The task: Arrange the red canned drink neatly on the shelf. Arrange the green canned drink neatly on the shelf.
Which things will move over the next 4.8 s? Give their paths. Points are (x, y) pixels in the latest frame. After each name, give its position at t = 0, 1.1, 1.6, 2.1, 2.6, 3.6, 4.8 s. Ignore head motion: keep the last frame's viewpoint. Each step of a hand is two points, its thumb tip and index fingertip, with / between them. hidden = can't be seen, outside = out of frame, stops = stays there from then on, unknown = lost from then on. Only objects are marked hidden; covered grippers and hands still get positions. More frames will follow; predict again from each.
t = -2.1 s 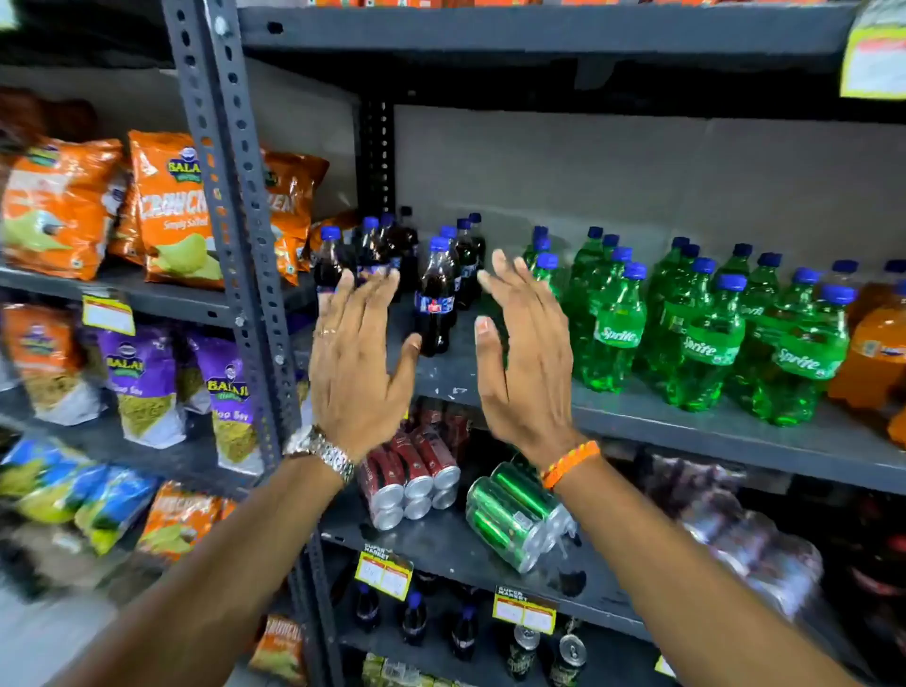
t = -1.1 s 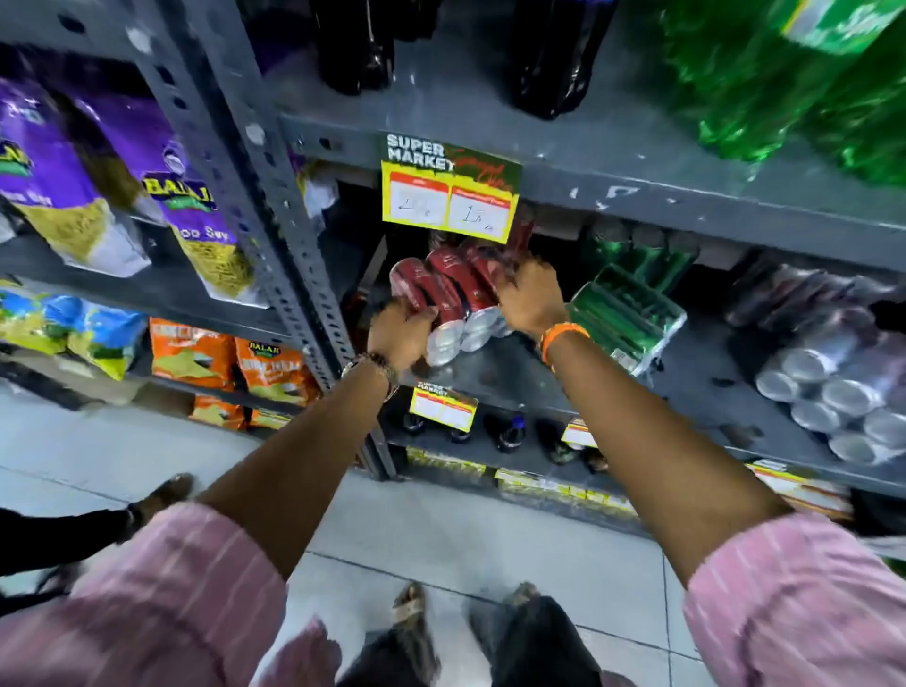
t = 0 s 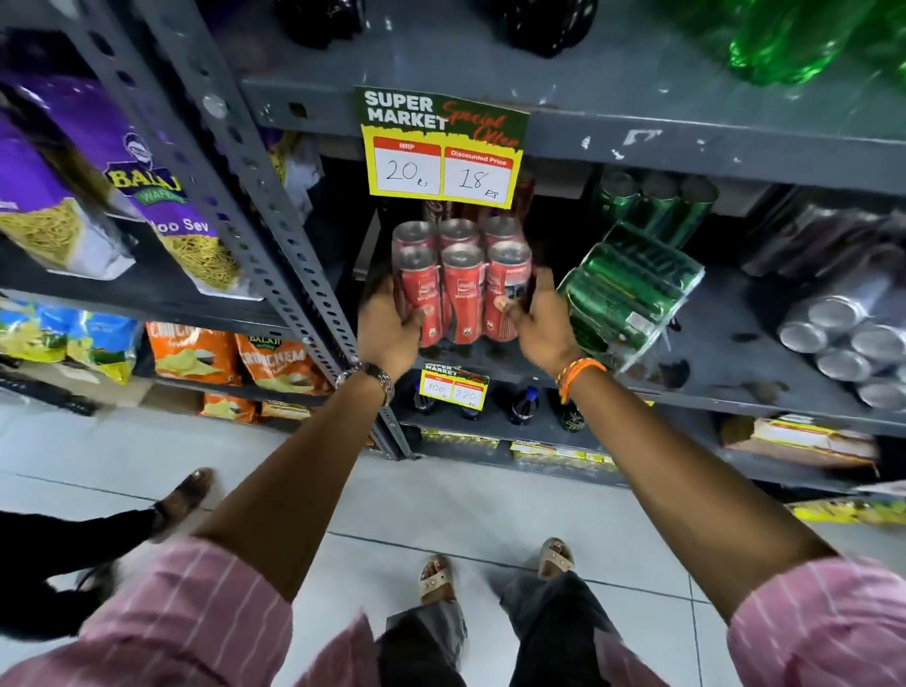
green Sprite can six-pack: (630, 295) (630, 295) (630, 295) (630, 295) (630, 295) (627, 296) (671, 272)
left hand: (425, 309)/(411, 289) (402, 258)/(402, 252) (423, 221)/(438, 227) (476, 197)/(469, 200) (388, 246)/(398, 253) (615, 334)/(616, 336) (642, 300)/(607, 262)
right hand: (503, 300)/(522, 280) (520, 278)/(516, 257) (507, 273)/(496, 245) (475, 323)/(475, 282) (544, 257)/(523, 248) (675, 235)/(679, 237) (706, 281)/(717, 275)

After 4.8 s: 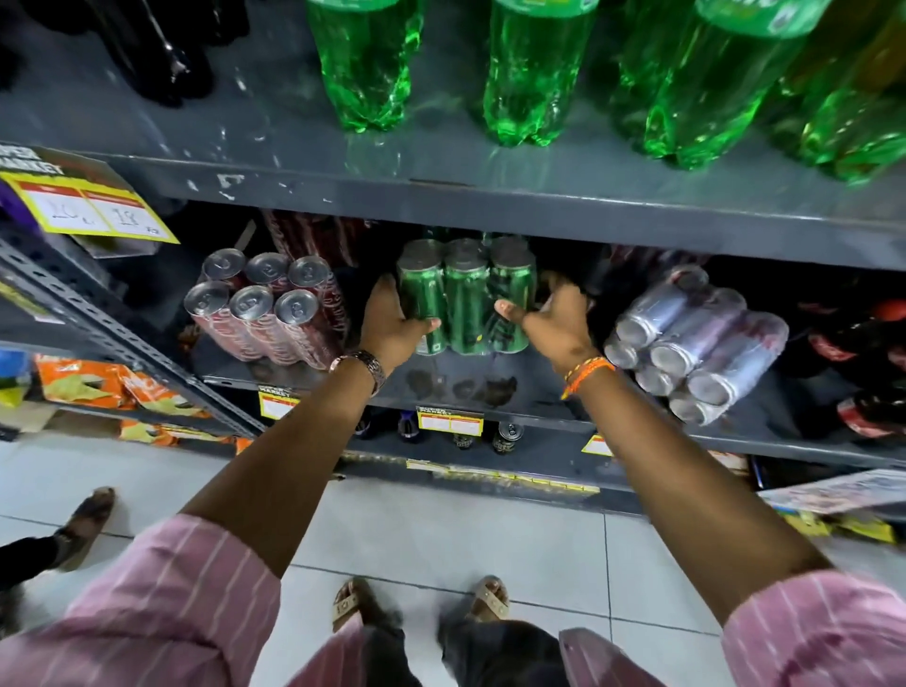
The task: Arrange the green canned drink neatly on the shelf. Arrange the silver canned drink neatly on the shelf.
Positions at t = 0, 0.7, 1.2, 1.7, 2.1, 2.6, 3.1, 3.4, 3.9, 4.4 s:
green Sprite can six-pack: (466, 295) (465, 319) (469, 322) (470, 322) (468, 317) (470, 321) (455, 323) (454, 325) (432, 322) (432, 322)
left hand: (440, 321)/(412, 285) (418, 298)/(397, 266) (414, 266)/(432, 274) (416, 249)/(431, 259) (482, 241)/(490, 249) (436, 235)/(454, 256) (385, 307)/(374, 293) (380, 306)/(390, 297) (520, 301)/(529, 293) (691, 313)/(664, 312)
right hand: (495, 302)/(518, 297) (486, 353)/(529, 319) (523, 340)/(525, 300) (534, 319)/(533, 299) (444, 365)/(475, 327) (489, 366)/(503, 327) (539, 321)/(515, 282) (539, 321)/(517, 280) (672, 359)/(677, 332) (746, 343)/(747, 366)

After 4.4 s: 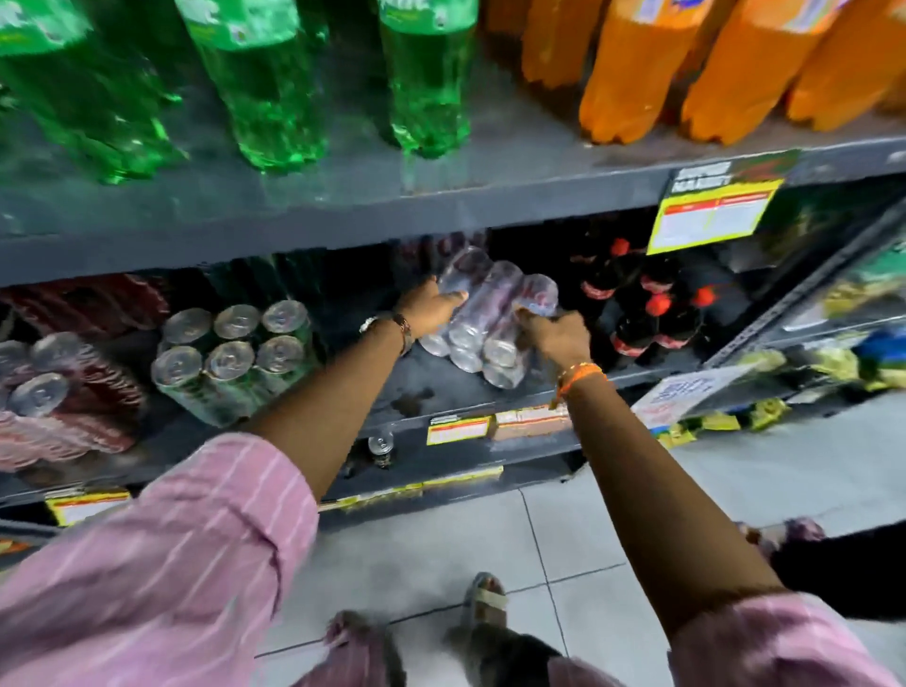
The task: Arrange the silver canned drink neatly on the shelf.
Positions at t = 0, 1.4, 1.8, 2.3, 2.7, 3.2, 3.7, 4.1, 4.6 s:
silver Diet Coke can six-pack: (490, 314) (476, 327) (474, 325) (466, 328) (469, 326) (467, 330) (464, 329) (463, 329) (466, 337)
left hand: (465, 291)/(451, 296) (440, 374)/(409, 337) (418, 295)/(431, 287) (405, 328)/(417, 308) (445, 246)/(441, 251) (401, 332)/(411, 319) (437, 385)/(409, 343) (451, 385)/(414, 355) (449, 390)/(414, 357)
right hand: (517, 306)/(531, 325) (503, 361)/(524, 315) (507, 347)/(524, 309) (519, 307)/(515, 291) (473, 365)/(496, 334) (527, 321)/(534, 302) (487, 380)/(506, 353) (501, 359)/(507, 336) (504, 373)/(515, 349)

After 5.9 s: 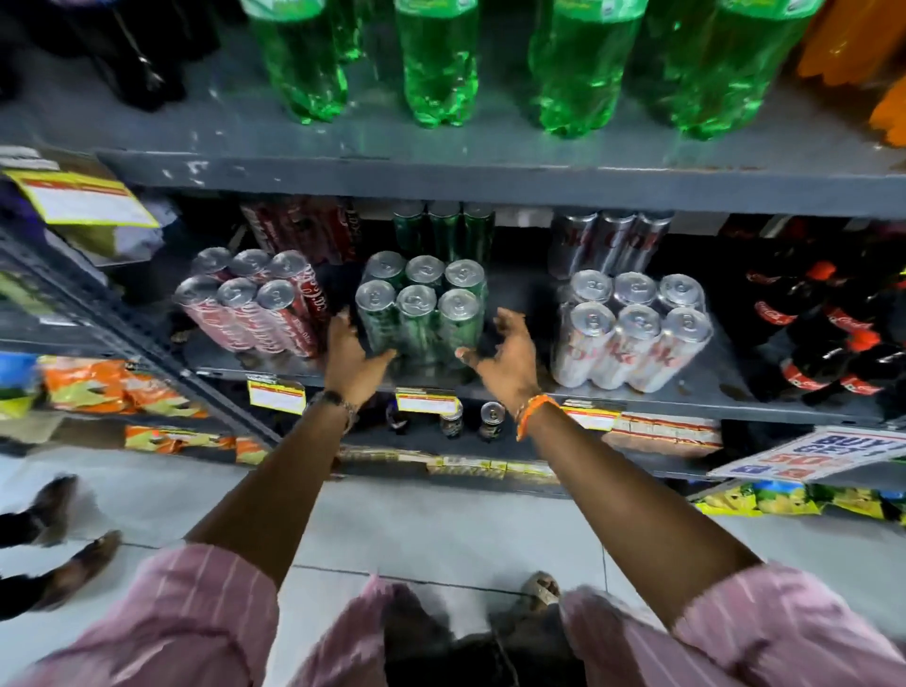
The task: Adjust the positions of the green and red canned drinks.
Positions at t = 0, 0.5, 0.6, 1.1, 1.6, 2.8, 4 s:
left hand: (394, 352)/(357, 313) (392, 339)/(366, 315) (391, 344)/(365, 321) (388, 350)/(363, 327) (345, 356)/(322, 325) (214, 343)/(205, 319) (213, 346)/(206, 323)
right hand: (456, 353)/(489, 316) (451, 351)/(473, 327) (451, 353)/(473, 331) (451, 355)/(472, 335) (444, 346)/(490, 300) (281, 341)/(302, 321) (280, 342)/(299, 324)

